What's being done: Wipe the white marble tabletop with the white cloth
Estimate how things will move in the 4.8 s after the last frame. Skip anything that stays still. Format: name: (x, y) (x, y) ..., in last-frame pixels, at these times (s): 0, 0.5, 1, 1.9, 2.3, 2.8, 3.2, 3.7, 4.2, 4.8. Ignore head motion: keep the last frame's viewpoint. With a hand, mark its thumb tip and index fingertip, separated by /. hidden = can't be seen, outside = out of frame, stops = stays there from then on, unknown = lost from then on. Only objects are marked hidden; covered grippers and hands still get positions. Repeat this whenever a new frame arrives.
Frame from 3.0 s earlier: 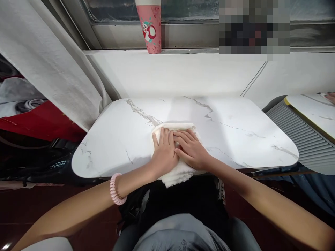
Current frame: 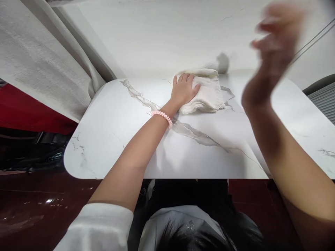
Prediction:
white cloth: (199, 91) (201, 87) (206, 113) (223, 109) (221, 88) (228, 96) (253, 134) (279, 155) (264, 110) (261, 91)
left hand: (198, 85)/(196, 78) (201, 77)/(198, 72) (208, 104)/(203, 93) (227, 100)/(224, 90) (225, 77)/(225, 72) (235, 87)/(231, 80) (266, 126)/(258, 111) (291, 153)/(285, 131) (272, 105)/(274, 98) (269, 81)/(269, 77)

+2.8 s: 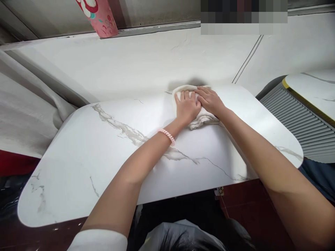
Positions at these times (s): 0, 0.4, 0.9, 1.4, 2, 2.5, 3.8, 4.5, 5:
white cloth: (196, 107) (219, 140) (241, 158) (227, 117) (223, 99) (232, 107) (250, 114) (230, 96) (234, 105)
left hand: (198, 100)/(195, 94) (226, 133)/(218, 119) (248, 155)/(241, 135) (230, 112)/(231, 105) (225, 91)/(225, 88) (237, 101)/(236, 95) (255, 107)/(255, 103) (234, 88)/(235, 84) (239, 98)/(238, 93)
right hand: (198, 96)/(192, 92) (222, 126)/(214, 116) (239, 140)/(228, 130) (227, 105)/(220, 100) (224, 88)/(218, 85) (234, 97)/(228, 92) (253, 102)/(245, 98) (233, 85)/(227, 83) (237, 93)/(231, 89)

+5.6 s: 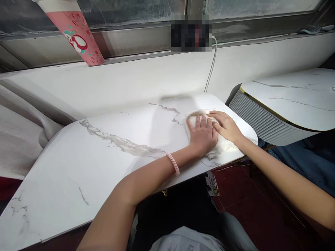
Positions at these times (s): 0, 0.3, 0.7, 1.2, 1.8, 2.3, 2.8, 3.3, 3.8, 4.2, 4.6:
white cloth: (214, 135) (202, 142) (184, 125) (172, 109) (170, 124) (168, 168) (149, 165) (140, 124) (138, 115) (134, 124) (129, 158)
left hand: (214, 128)/(211, 119) (205, 136)/(204, 126) (185, 116)/(186, 111) (171, 100)/(173, 98) (168, 117)/(168, 111) (165, 159)/(167, 146) (145, 157)/(147, 140) (137, 117)/(140, 110) (133, 109)/(137, 105) (129, 121)/(131, 112) (120, 155)/(125, 139)
right hand: (212, 123)/(205, 117) (204, 129)/(198, 124) (187, 114)/(182, 112) (174, 98)/(170, 98) (170, 113)/(165, 111) (167, 153)/(159, 145) (134, 162)/(131, 147) (133, 117)/(131, 109) (130, 108)/(129, 103) (125, 119)/(122, 112) (113, 159)/(114, 141)

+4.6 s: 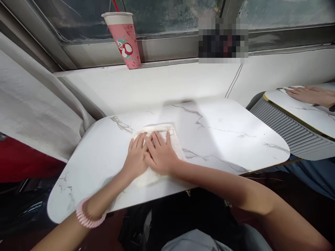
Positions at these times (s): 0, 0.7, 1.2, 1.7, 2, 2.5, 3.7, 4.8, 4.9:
white cloth: (156, 153) (124, 168) (130, 129) (120, 123) (109, 131) (97, 186) (126, 121) (148, 141) (148, 130)
left hand: (148, 150)/(152, 135) (120, 164)/(122, 146) (126, 126)/(131, 118) (115, 119)/(119, 115) (102, 127)/(106, 123) (87, 182)/(92, 163) (123, 118)/(126, 112) (144, 138)/(144, 129) (145, 126)/(147, 119)
right hand: (145, 153)/(145, 137) (108, 168)/(110, 148) (118, 125)/(122, 115) (107, 119)/(110, 112) (94, 131)/(99, 120) (72, 199)/(76, 172) (117, 118)/(118, 111) (141, 140)/(138, 129) (142, 127)/(140, 118)

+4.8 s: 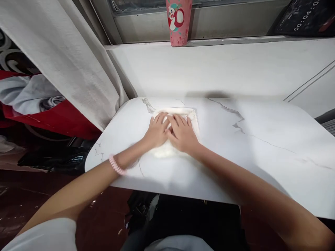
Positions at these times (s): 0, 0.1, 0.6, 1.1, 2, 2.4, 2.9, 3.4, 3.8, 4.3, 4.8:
white cloth: (174, 132) (176, 120) (182, 105) (188, 133) (194, 128) (202, 109) (206, 125) (236, 196) (236, 173) (227, 135) (228, 111)
left hand: (170, 128)/(172, 118) (174, 115)/(176, 107) (178, 101)/(180, 95) (183, 128)/(185, 118) (192, 122)/(193, 113) (202, 102)/(203, 96) (203, 123)/(203, 112) (232, 183)/(230, 159) (234, 160)/(228, 142) (230, 127)/(224, 115) (231, 104)/(226, 96)
right hand: (168, 129)/(167, 117) (171, 116)/(170, 105) (178, 100)/(176, 93) (183, 130)/(180, 118) (192, 123)/(188, 112) (201, 102)/(198, 94) (204, 124)/(201, 111) (235, 197)/(223, 163) (239, 155)/(228, 142) (228, 120)/(220, 117) (227, 98)/(221, 97)

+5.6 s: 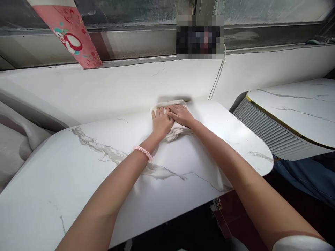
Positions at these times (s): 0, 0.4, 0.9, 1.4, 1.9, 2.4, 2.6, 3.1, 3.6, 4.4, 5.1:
white cloth: (172, 121) (180, 136) (204, 170) (201, 140) (195, 112) (195, 110) (196, 115) (220, 136) (237, 141) (208, 108) (225, 127)
left hand: (171, 114)/(169, 108) (178, 128)/(174, 120) (205, 162)/(197, 143) (207, 131)/(203, 121) (197, 105)/(197, 100) (196, 102)/(196, 99) (198, 108)/(196, 104) (224, 130)/(219, 121) (239, 134)/(235, 125) (210, 101)/(208, 99) (229, 123)/(224, 116)
right hand: (168, 111)/(164, 109) (176, 125)/(170, 121) (199, 167)/(187, 150) (202, 125)/(194, 124) (193, 99)/(189, 103) (192, 98)/(189, 101) (195, 104)/(190, 105) (219, 126)/(212, 121) (234, 129)/(226, 124) (207, 98)/(202, 100) (225, 118)/(217, 115)

